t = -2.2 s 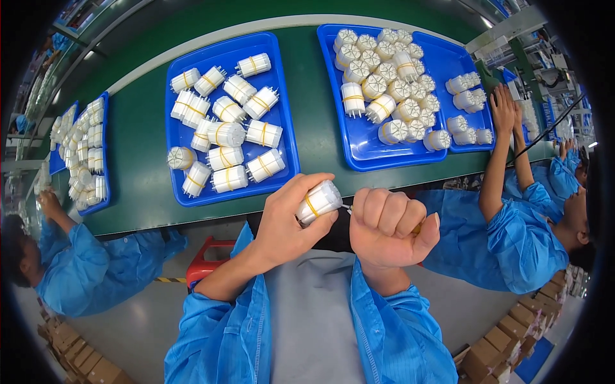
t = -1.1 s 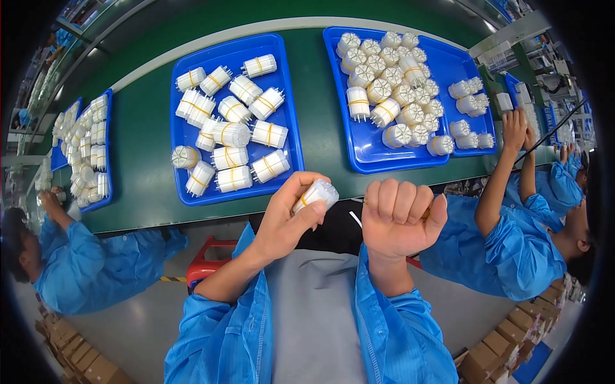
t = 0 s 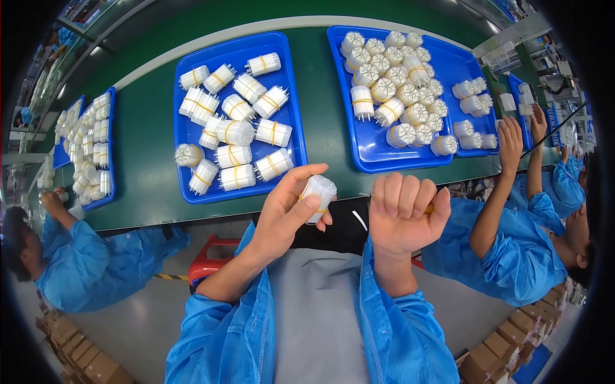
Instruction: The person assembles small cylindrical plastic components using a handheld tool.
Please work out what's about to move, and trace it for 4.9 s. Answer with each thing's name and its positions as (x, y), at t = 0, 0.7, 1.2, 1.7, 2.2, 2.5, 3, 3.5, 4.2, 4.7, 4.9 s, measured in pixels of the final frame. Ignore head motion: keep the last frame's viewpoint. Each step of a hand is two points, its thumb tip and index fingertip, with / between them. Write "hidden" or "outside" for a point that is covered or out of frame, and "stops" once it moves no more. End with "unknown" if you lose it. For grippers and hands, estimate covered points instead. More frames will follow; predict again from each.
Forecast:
yellow-handled pick tool: (429, 208) (413, 227) (439, 204) (418, 209) (413, 208) (416, 211) (441, 217) (443, 150) (406, 207) (418, 213) (423, 215)
rubber-banded white plastic bundle: (317, 197) (323, 213) (316, 204) (308, 204) (309, 213) (296, 205) (196, 128) (181, 138) (189, 137) stops
rubber-banded white plastic bundle: (444, 145) (444, 145) (444, 145) (444, 145) (444, 145) (444, 145) (444, 145) (442, 143) (400, 184) (336, 189) (330, 194)
left hand: (321, 199)/(324, 166) (338, 227)/(340, 193) (315, 202)/(328, 174) (300, 204)/(322, 174) (314, 234)/(317, 184) (302, 220)/(301, 192) (192, 133)/(192, 111) (180, 139)/(182, 125) (276, 195)/(265, 148) (333, 193)/(340, 166) (328, 192)/(335, 171)
right hand: (449, 187)/(418, 217) (434, 211)/(399, 235) (465, 184)/(429, 213) (438, 184)/(411, 215) (430, 184)/(406, 215) (433, 186)/(408, 217) (458, 197)/(435, 220) (433, 140)/(449, 140) (419, 184)/(396, 167) (355, 198)/(330, 206) (405, 197)/(384, 220)

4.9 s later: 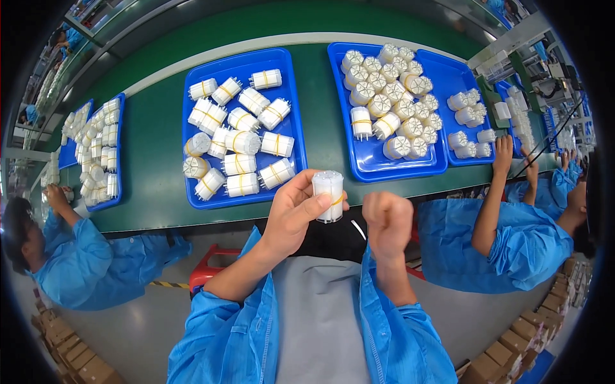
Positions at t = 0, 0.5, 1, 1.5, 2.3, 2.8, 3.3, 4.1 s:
yellow-handled pick tool: (417, 217) (431, 222) (425, 223) (427, 207) (385, 252) (384, 264) (386, 263) (379, 254)
rubber-banded white plastic bundle: (328, 195) (333, 207) (334, 213) (329, 207) (213, 279) (189, 340) (185, 335) (221, 262)
left hand: (326, 196)/(333, 177) (346, 218)/(348, 198) (347, 227)/(349, 210) (344, 222)/(343, 197) (261, 278)/(228, 213) (229, 335)/(178, 279) (235, 327)/(183, 289) (272, 263)/(228, 215)
right hand: (399, 200)/(381, 224) (458, 205)/(416, 232) (452, 208)/(409, 233) (448, 186)/(416, 219) (392, 230)/(380, 256) (393, 243)/(381, 266) (394, 241)/(383, 265) (392, 235)/(376, 255)

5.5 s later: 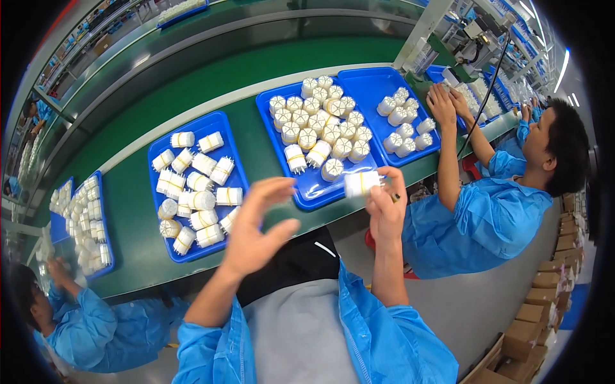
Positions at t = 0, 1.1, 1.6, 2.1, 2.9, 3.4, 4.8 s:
yellow-handled pick tool: (386, 200) (345, 208) (344, 220) (346, 218) (363, 211) (365, 212) (345, 218)
rubber-banded white plastic bundle: (362, 183) (317, 217) (290, 204) (294, 224) (229, 150) (224, 153) (220, 143)
rubber-banded white plastic bundle: (332, 170) (332, 170) (332, 170) (332, 170) (332, 170) (332, 170) (324, 206)
left hand: (297, 225)/(290, 184) (325, 227)/(317, 200) (287, 205)/(292, 187) (291, 234)/(299, 199) (240, 159)/(227, 134) (215, 151)/(224, 130) (329, 228)/(321, 186)
right hand: (375, 187)/(378, 173) (332, 197)/(313, 211) (343, 201)/(329, 217) (346, 198)/(334, 215) (365, 192)/(353, 205) (369, 192)/(357, 206) (351, 202)/(327, 184)

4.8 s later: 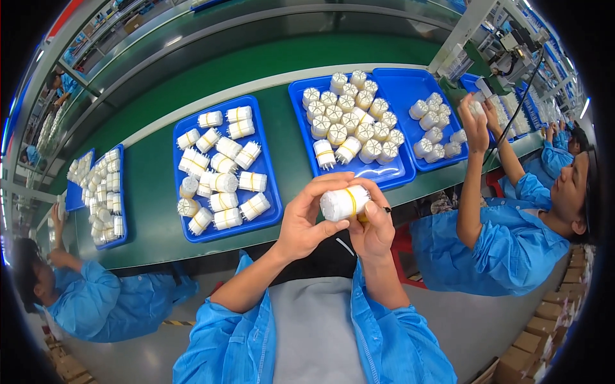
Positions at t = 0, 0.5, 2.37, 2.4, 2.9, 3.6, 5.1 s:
yellow-handled pick tool: (364, 217) hidden (355, 218) (356, 219) (381, 224) (395, 162) hidden
rubber-banded white plastic bundle: (344, 203) (352, 238) (307, 210) (304, 206) (199, 103) (182, 128) (182, 128)
rubber-banded white plastic bundle: (387, 153) (387, 153) (387, 153) (387, 153) (387, 153) (392, 154) (342, 213)
left hand: (347, 226)/(343, 182) (348, 233)/(356, 225) (298, 204)/(308, 182) (296, 200)/(305, 181) (205, 106)/(203, 90) (241, 144)/(239, 119) (347, 225)/(344, 196)
right hand: (372, 201)/(349, 180) (362, 207)/(332, 198) (352, 198)/(341, 213) (353, 197)/(342, 213) (384, 203)/(374, 217) (386, 159)/(399, 145) (346, 209)/(327, 204)

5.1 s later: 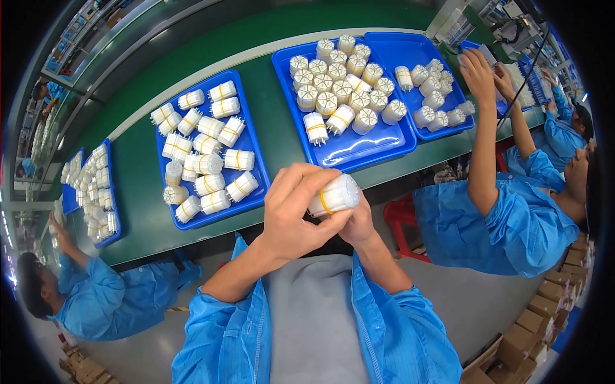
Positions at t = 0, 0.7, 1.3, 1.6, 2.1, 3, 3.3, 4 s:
yellow-handled pick tool: hidden (352, 203) (354, 203) (354, 202) (367, 199) (375, 130) (394, 168) hidden
rubber-banded white plastic bundle: (333, 196) (309, 187) (312, 202) (305, 204) (196, 135) (202, 98) (204, 88) (204, 88)
rubber-banded white plastic bundle: (364, 121) (364, 121) (364, 121) (364, 121) (364, 121) (365, 121) (364, 156) (358, 199)
left hand: (342, 206)/(336, 175) (307, 184)/(320, 164) (303, 211)/(312, 162) (295, 204)/(308, 178) (199, 133)/(188, 109) (211, 89)/(206, 75) (300, 164)/(296, 115) (342, 213)/(354, 198)
right hand: (341, 188)/(320, 182) (357, 177)/(342, 201) (361, 177)/(344, 200) (360, 177)/(344, 198) (376, 173)/(360, 193) (361, 123)/(377, 114) (384, 157)/(367, 135) (373, 174)/(325, 176)

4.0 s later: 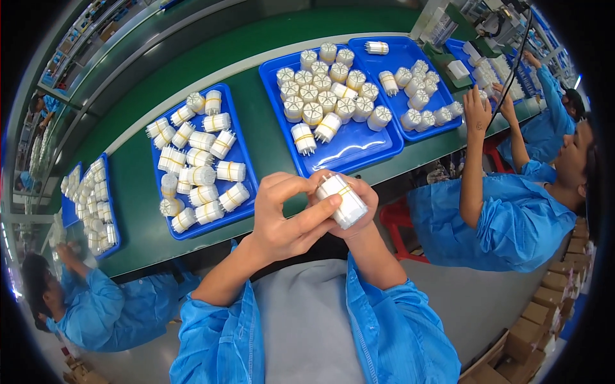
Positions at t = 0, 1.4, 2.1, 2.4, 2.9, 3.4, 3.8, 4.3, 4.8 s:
yellow-handled pick tool: hidden (361, 192) (361, 195) (362, 195) (364, 193) (368, 187) (343, 131) (345, 172) (337, 208)
rubber-banded white plastic bundle: (341, 201) (295, 189) (288, 201) (286, 208) (263, 192) (183, 120) (193, 115) stops
rubber-banded white plastic bundle: (328, 127) (328, 127) (328, 127) (328, 127) (328, 127) (328, 127) (330, 128) (318, 154) (303, 185)
left hand: (329, 216)/(337, 200) (291, 184)/(300, 169) (281, 206)/(299, 165) (272, 206)/(288, 172) (249, 180)/(265, 166) (190, 116)/(190, 107) (206, 123)/(199, 98) (314, 177)/(305, 144) (303, 203)/(291, 164)
right hand: (357, 176)/(310, 181) (366, 166)/(354, 195) (365, 169)/(355, 195) (364, 168)/(355, 195) (368, 168)/(359, 194) (364, 162)/(358, 182) (328, 126)/(348, 131) (320, 165)/(331, 143) (304, 197)/(317, 166)

